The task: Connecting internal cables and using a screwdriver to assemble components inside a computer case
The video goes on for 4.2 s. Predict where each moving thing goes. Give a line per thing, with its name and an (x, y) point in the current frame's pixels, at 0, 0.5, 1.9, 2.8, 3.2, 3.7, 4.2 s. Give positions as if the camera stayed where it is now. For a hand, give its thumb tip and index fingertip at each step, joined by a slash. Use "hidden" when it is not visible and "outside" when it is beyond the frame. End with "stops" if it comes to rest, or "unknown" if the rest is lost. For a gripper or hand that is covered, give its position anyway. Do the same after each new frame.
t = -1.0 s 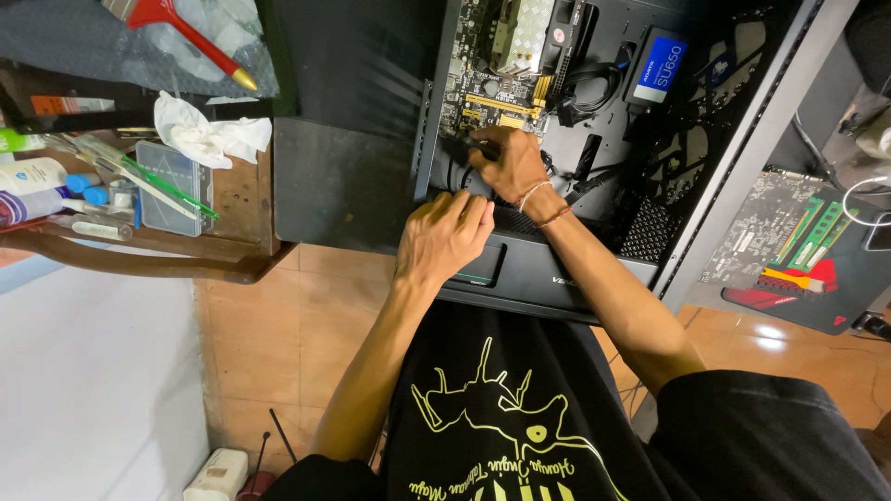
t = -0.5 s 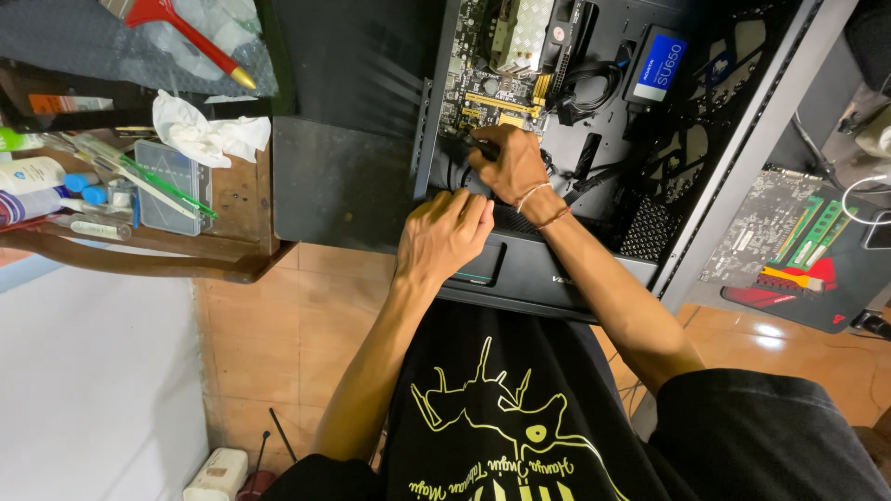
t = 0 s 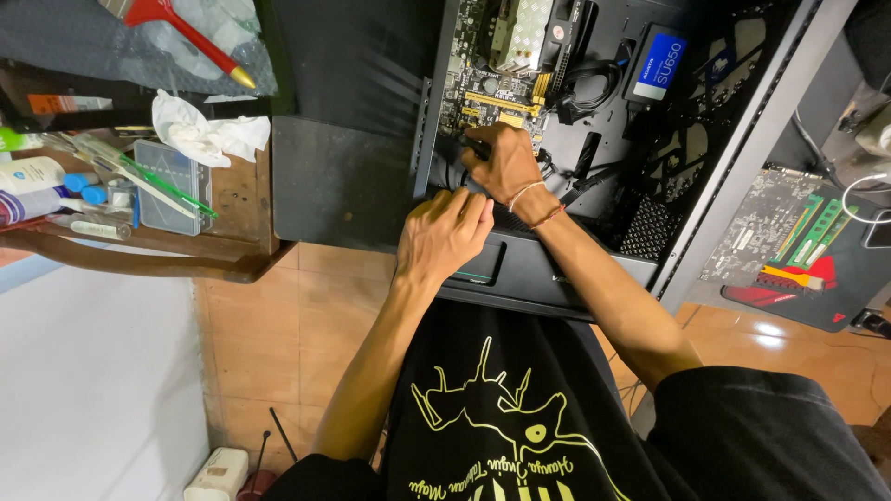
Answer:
black internal cable with connector: (468, 145) (467, 146) (451, 159) stops
right hand: (465, 158)/(463, 140) (474, 158)/(472, 141) (459, 105)/(455, 82) (448, 123)/(462, 92) (447, 129)/(455, 85) (449, 118)/(464, 94) (482, 126)/(480, 121)

